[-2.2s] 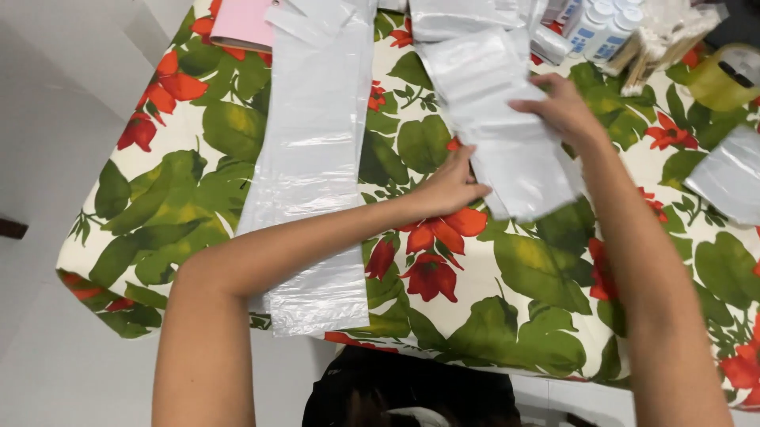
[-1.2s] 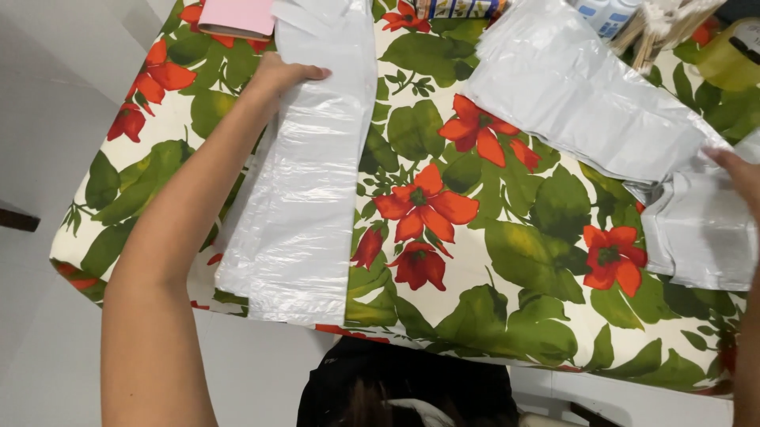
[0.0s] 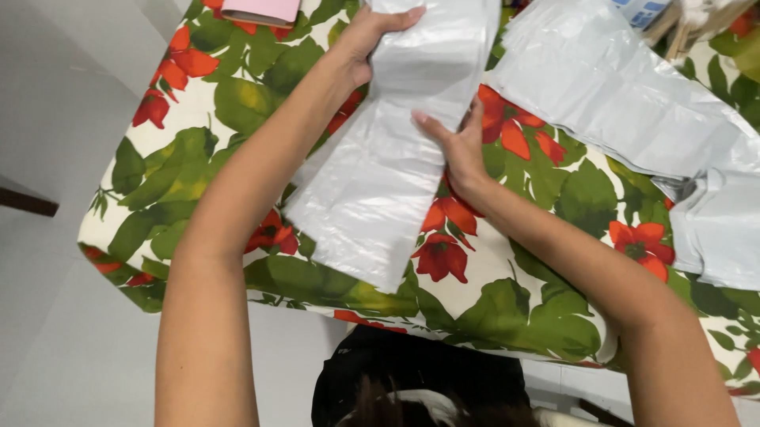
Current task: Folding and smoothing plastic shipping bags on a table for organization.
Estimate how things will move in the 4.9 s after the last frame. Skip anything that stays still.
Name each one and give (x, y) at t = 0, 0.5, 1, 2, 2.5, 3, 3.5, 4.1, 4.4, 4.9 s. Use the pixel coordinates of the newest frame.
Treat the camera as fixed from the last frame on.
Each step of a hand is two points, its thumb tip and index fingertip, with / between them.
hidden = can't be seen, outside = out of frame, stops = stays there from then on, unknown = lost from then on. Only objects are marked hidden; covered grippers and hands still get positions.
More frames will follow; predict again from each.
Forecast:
long flat stack of white plastic bags: (406, 113) (480, 76) (473, 73) (476, 66) stops
right hand: (418, 117)/(457, 92) (478, 164)/(487, 147) (508, 170)/(536, 115) (542, 142)/(555, 124) (548, 172)/(540, 161) (549, 173)/(535, 161) (535, 149)/(522, 135) (532, 162)/(529, 144) (535, 140)/(532, 135) (509, 161)/(512, 130)

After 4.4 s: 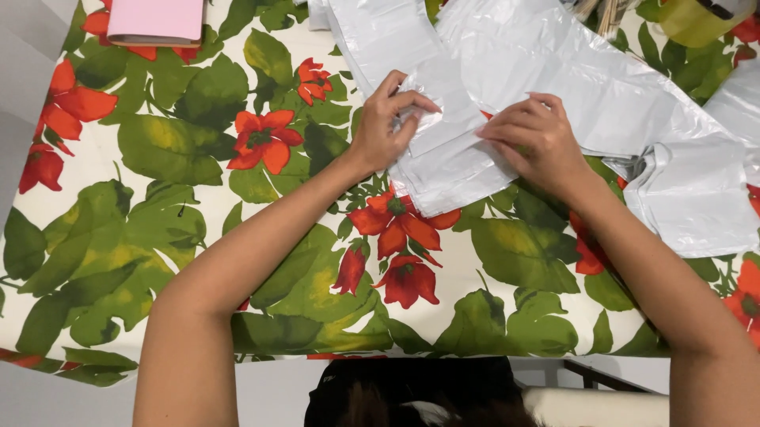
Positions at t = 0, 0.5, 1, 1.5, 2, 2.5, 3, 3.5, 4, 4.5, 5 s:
left hand: (422, 112)/(436, 109) (429, 99)/(410, 113) (425, 95)/(422, 108) (426, 98)/(413, 117) (415, 99)/(425, 79) (426, 100)/(427, 100) (418, 90)/(418, 96) (417, 94)/(423, 92) (428, 107)/(420, 79) (424, 104)/(418, 77) (421, 101)/(418, 76)
right hand: (484, 141)/(481, 136) (461, 170)/(459, 136) (466, 168)/(456, 157) (464, 174)/(459, 164) (464, 131)/(465, 116) (465, 96)/(478, 77) (450, 175)/(440, 163) (447, 114)/(454, 113) (452, 91)/(474, 89) (428, 180)/(420, 157) (442, 142)/(445, 138)

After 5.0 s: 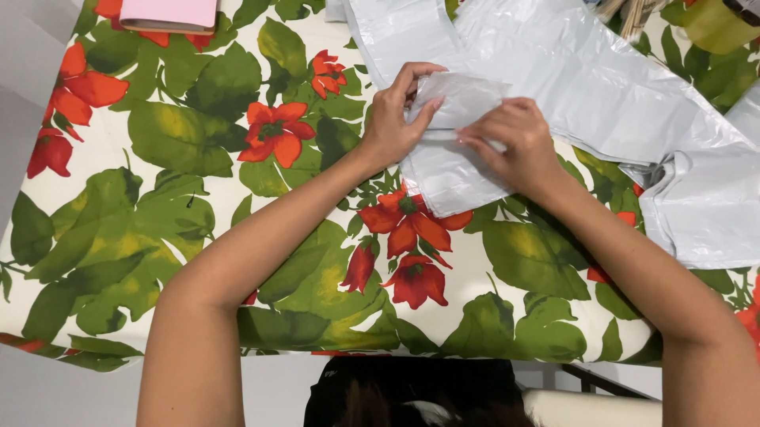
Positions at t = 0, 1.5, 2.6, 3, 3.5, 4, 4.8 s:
long flat stack of white plastic bags: (427, 57) (431, 78) stops
right hand: (459, 140)/(462, 136) (452, 206)/(452, 187) (457, 206)/(451, 192) (457, 203)/(450, 192) (455, 205)/(448, 197) (460, 167)/(457, 165) (462, 91)/(478, 73)

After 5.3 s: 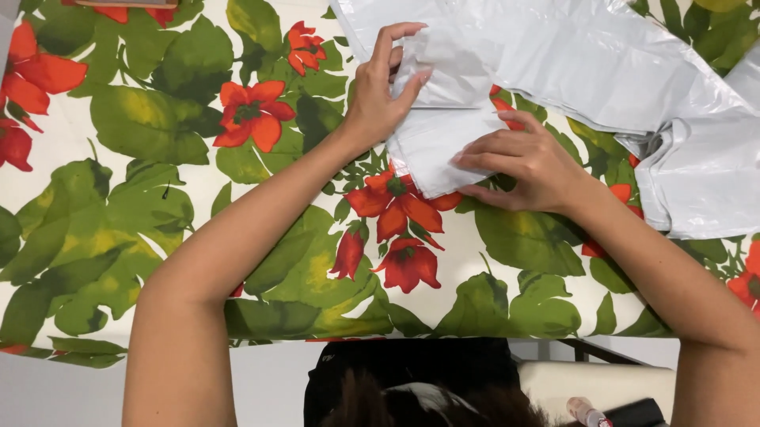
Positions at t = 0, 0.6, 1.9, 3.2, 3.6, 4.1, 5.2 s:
right hand: (463, 189)/(458, 167) (457, 174)/(455, 171) (463, 163)/(458, 158) (438, 27)/(451, 30) (447, 129)/(438, 121) (449, 197)/(443, 172) (455, 161)/(453, 160)

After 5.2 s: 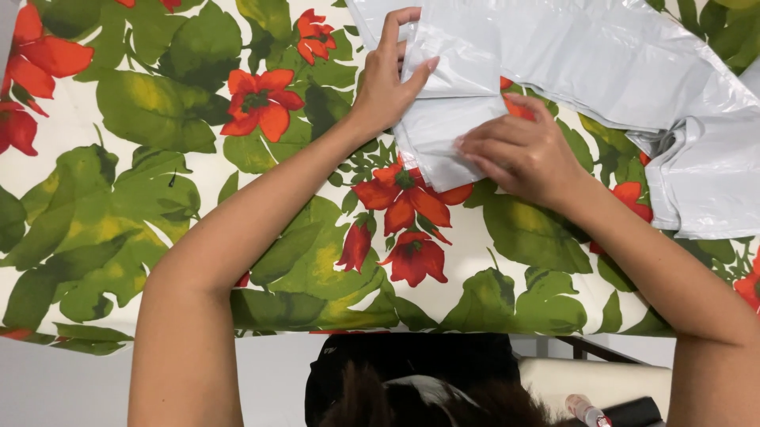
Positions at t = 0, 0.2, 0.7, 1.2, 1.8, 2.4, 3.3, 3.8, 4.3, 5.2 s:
left hand: (435, 60)/(420, 19) (431, 57)/(420, 18) (457, 81)/(428, 18) (445, 70)/(424, 20) (444, 69)/(423, 22) (441, 65)/(426, 20) (437, 53)/(429, 15) (443, 66)/(424, 12) (438, 61)/(424, 16) (437, 61)/(424, 16)
right hand: (466, 155)/(464, 154) (474, 110)/(480, 114) (457, 9)/(488, 30) (452, 203)/(445, 160) (458, 173)/(448, 165) (462, 135)/(470, 134) (461, 40)/outside outside (452, 191)/(451, 160) (459, 160)/(456, 155)

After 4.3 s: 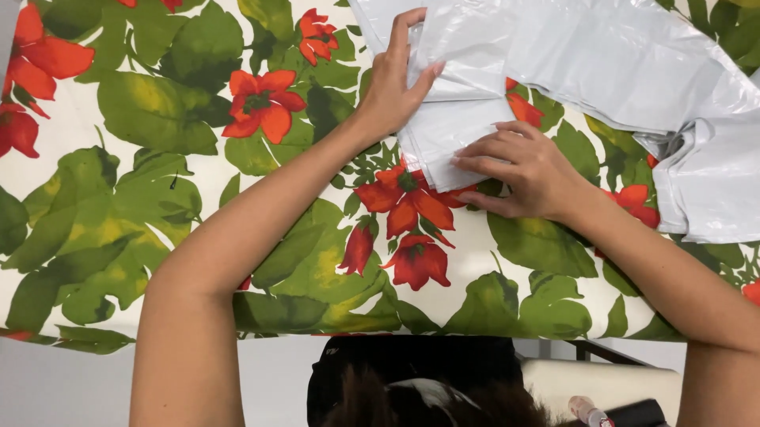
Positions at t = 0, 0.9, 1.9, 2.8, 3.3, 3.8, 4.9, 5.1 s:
left hand: (442, 63)/(428, 18) (441, 63)/(428, 18) (454, 75)/(430, 15) (443, 66)/(429, 19) (442, 66)/(428, 19) (435, 51)/(428, 20) (453, 77)/(429, 20) (450, 74)/(429, 20)
right hand: (456, 196)/(455, 165) (462, 164)/(460, 159) (469, 42)/(486, 33) (470, 181)/(457, 167) (471, 151)/(477, 148) (464, 93)/(467, 79) (471, 71)/(471, 35) (486, 71)/(497, 29)

